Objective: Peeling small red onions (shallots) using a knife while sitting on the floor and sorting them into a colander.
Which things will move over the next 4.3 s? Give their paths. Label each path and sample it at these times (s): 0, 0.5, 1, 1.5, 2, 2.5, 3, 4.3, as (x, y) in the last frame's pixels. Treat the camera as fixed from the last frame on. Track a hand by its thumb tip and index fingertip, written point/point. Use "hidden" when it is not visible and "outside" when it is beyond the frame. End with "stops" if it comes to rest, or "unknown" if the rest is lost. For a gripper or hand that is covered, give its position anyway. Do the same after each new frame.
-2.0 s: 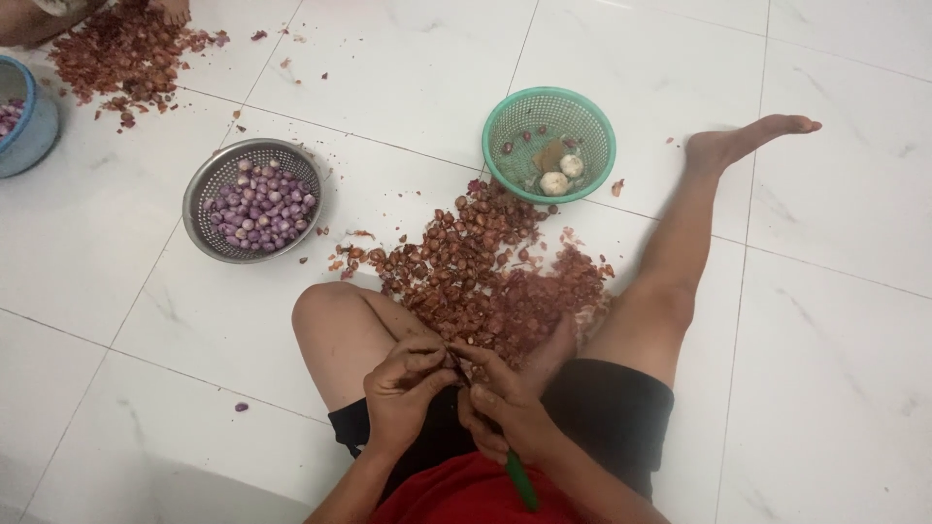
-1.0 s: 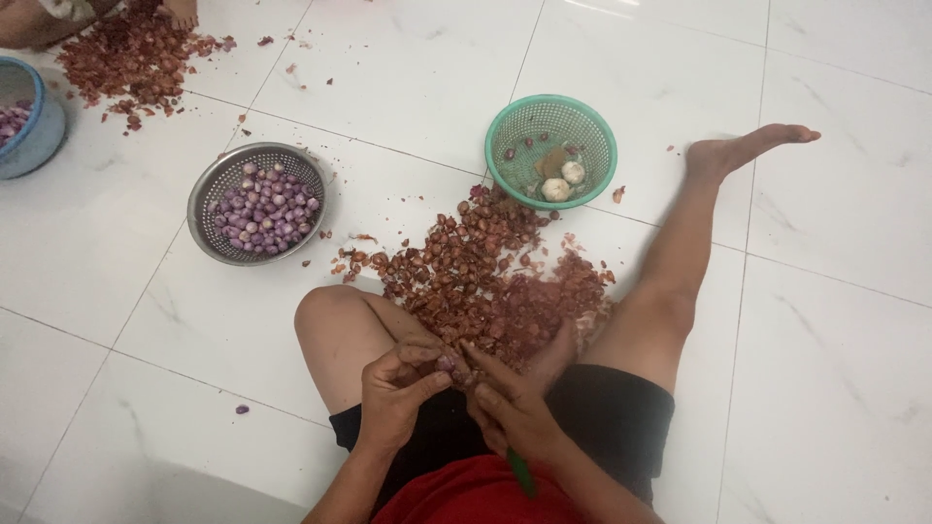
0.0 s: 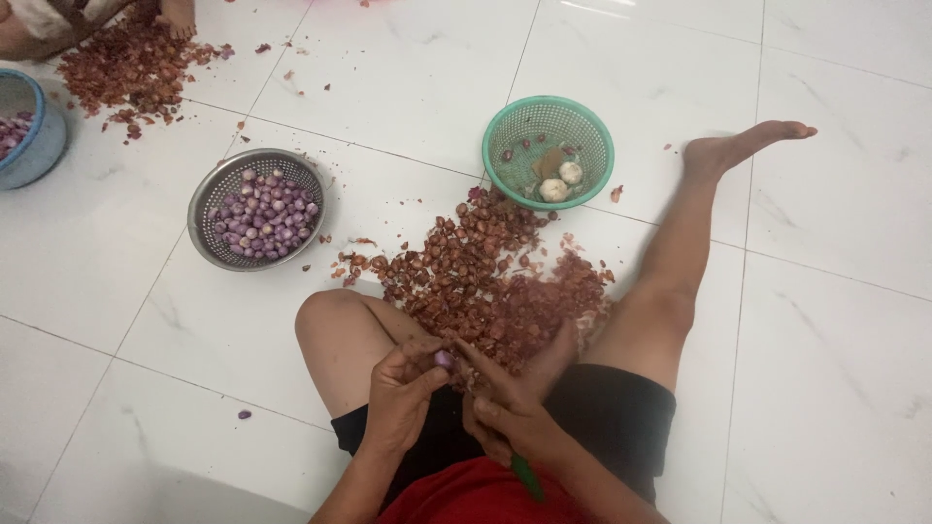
right hand: (473, 401)/(457, 341) (486, 394)/(460, 352) (488, 382)/(467, 341) (486, 391)/(454, 353) (483, 390)/(453, 354) (487, 385)/(465, 343) (484, 388)/(456, 351) (483, 379)/(471, 323)

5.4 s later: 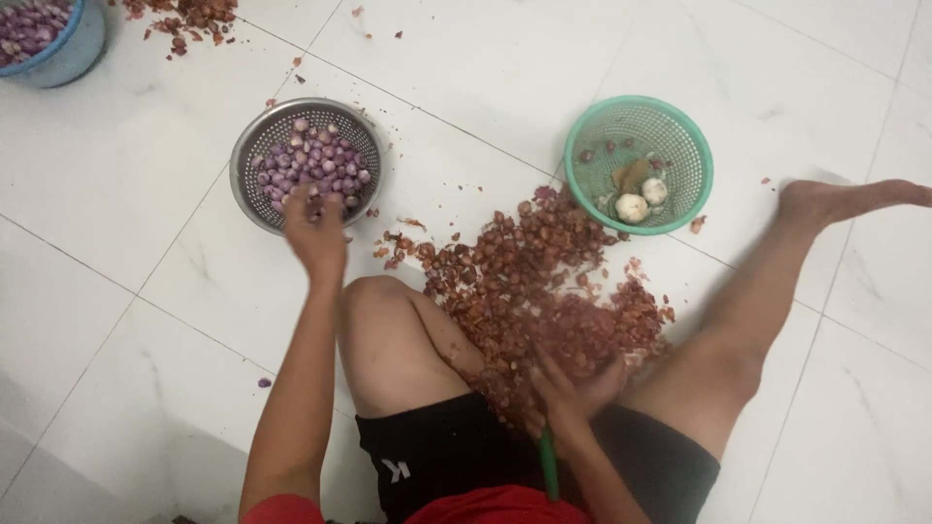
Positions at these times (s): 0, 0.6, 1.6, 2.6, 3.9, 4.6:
green-handled knife: (546, 444) (540, 435) outside outside outside outside
small shallot: hidden (425, 228) (511, 412) (520, 427) (508, 415) (510, 414)
left hand: (332, 199)/(309, 183) (424, 235)/(429, 226) (507, 432)/(504, 406) (516, 446)/(514, 434) (506, 432)/(503, 404) (506, 422)/(513, 400)
right hand: (537, 370)/(537, 344) (532, 365)/(531, 339) (537, 468)/(519, 403) (544, 458)/(529, 424) (537, 491)/(529, 405) (540, 476)/(521, 404)

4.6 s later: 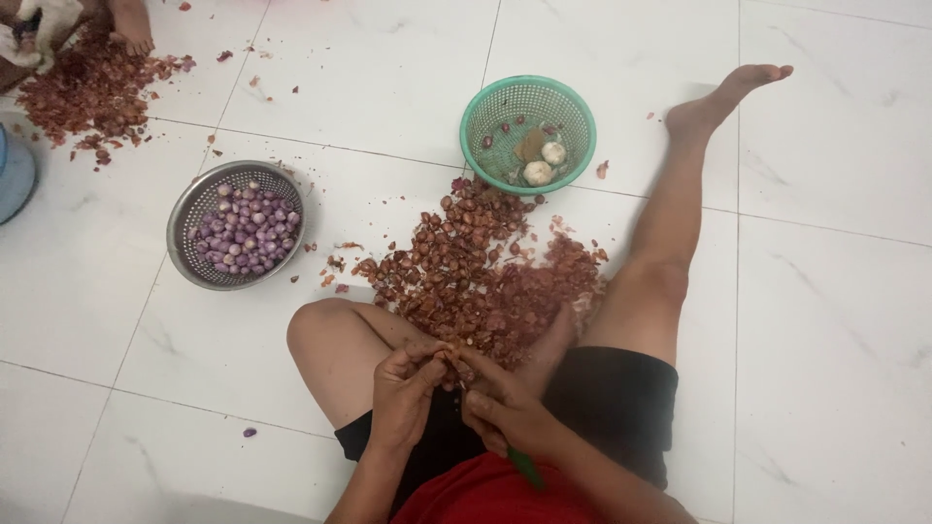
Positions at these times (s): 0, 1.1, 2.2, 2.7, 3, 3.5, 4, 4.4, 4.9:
green-handled knife: (514, 454) (507, 444) (511, 452) (516, 442) (508, 431) (569, 408) (566, 413) (548, 454) (541, 463)
small shallot: (443, 358) (444, 360) (439, 344) (442, 363) (456, 362) (474, 361) (489, 360) (468, 357) (465, 371)
left hand: (440, 365)/(443, 346) (446, 375)/(441, 356) (433, 358)/(427, 341) (436, 362)/(432, 339) (443, 354)/(447, 328) (472, 362)/(481, 348) (494, 370)/(497, 353) (470, 369)/(466, 347) (467, 388)/(460, 358)
right hand: (469, 394)/(449, 347) (467, 377)/(452, 354) (464, 394)/(448, 335) (471, 378)/(451, 338) (467, 363)/(459, 324) (561, 335)/(559, 307) (549, 339)/(539, 312) (498, 400)/(484, 347) (493, 410)/(477, 354)

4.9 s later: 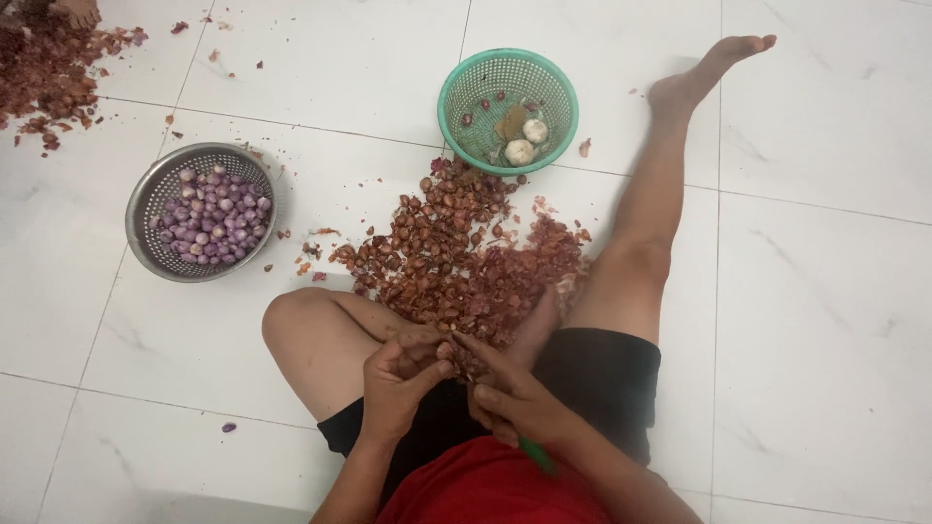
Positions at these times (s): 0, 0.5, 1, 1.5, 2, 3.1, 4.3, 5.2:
green-handled knife: (524, 442) (522, 448) (522, 455) (516, 449) (510, 443) (526, 447) (527, 430) (510, 396)
small shallot: (446, 352) (446, 357) (439, 357) (440, 352) (437, 345) (440, 350) (436, 345) (187, 215)
left hand: (448, 370)/(440, 340) (447, 372)/(435, 349) (444, 374)/(431, 347) (439, 367)/(431, 348) (435, 357)/(433, 333) (437, 361)/(435, 334) (433, 356)/(432, 326) (219, 221)/(238, 217)
right hand: (475, 392)/(458, 335) (471, 384)/(449, 341) (467, 401)/(449, 344) (474, 380)/(453, 338) (470, 375)/(454, 330) (477, 389)/(447, 340) (487, 365)/(473, 317) (481, 332)/(475, 304)

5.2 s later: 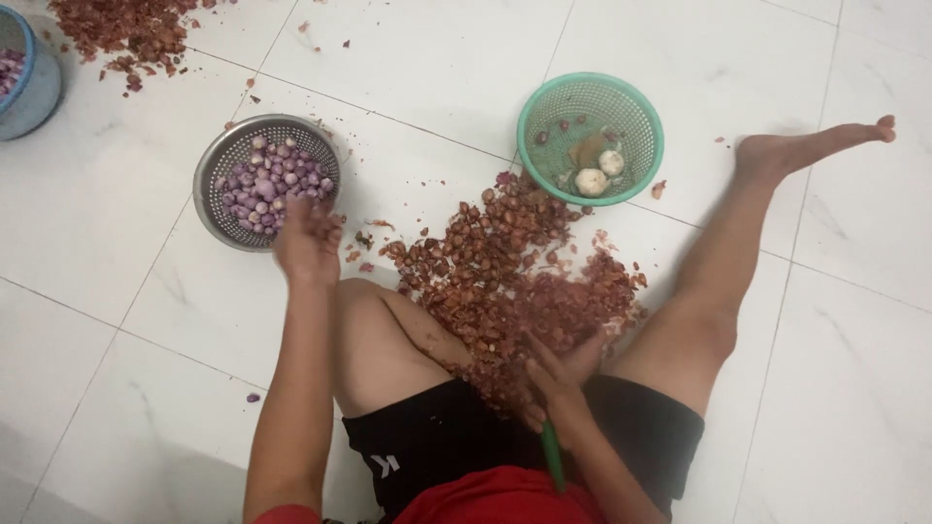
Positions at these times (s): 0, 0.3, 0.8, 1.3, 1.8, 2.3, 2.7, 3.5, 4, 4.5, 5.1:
green-handled knife: (549, 437) (546, 424) (541, 419) (555, 459) (554, 481) (558, 495) (554, 504) (553, 488) (556, 508) stops
small shallot: hidden (398, 239) (459, 284) (511, 389) (524, 401) (500, 386) (499, 392) (498, 388) (482, 379) stops
left hand: (294, 200)/(312, 197) (395, 249)/(398, 247) (465, 290)/(471, 279) (497, 398)/(507, 380) (516, 414)/(524, 391) (495, 396)/(496, 387) (494, 401)/(494, 389) (495, 398)/(495, 391) (483, 384)/(491, 377) (483, 391)/(483, 383) (488, 394)/(485, 373)
right hand: (531, 364)/(526, 331) (526, 352)/(523, 323) (515, 352)/(524, 317) (522, 401)/(519, 385) (527, 407)/(512, 390) (527, 427)/(517, 369) (517, 429)/(507, 377) (530, 402)/(513, 362) (517, 431)/(494, 380) (521, 436)/(491, 379) (522, 440)/(503, 376)

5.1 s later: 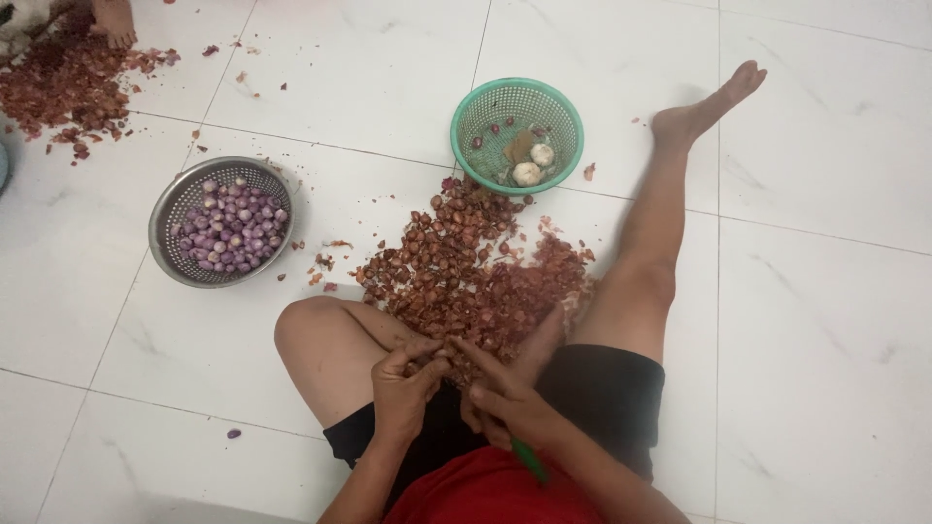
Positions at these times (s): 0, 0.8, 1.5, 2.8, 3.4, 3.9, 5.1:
right hand: (472, 387)/(453, 342) (470, 385)/(451, 347) (475, 372)/(465, 328) (463, 390)/(442, 348) (468, 381)/(449, 342) (466, 393)/(448, 350) (471, 380)/(451, 341)

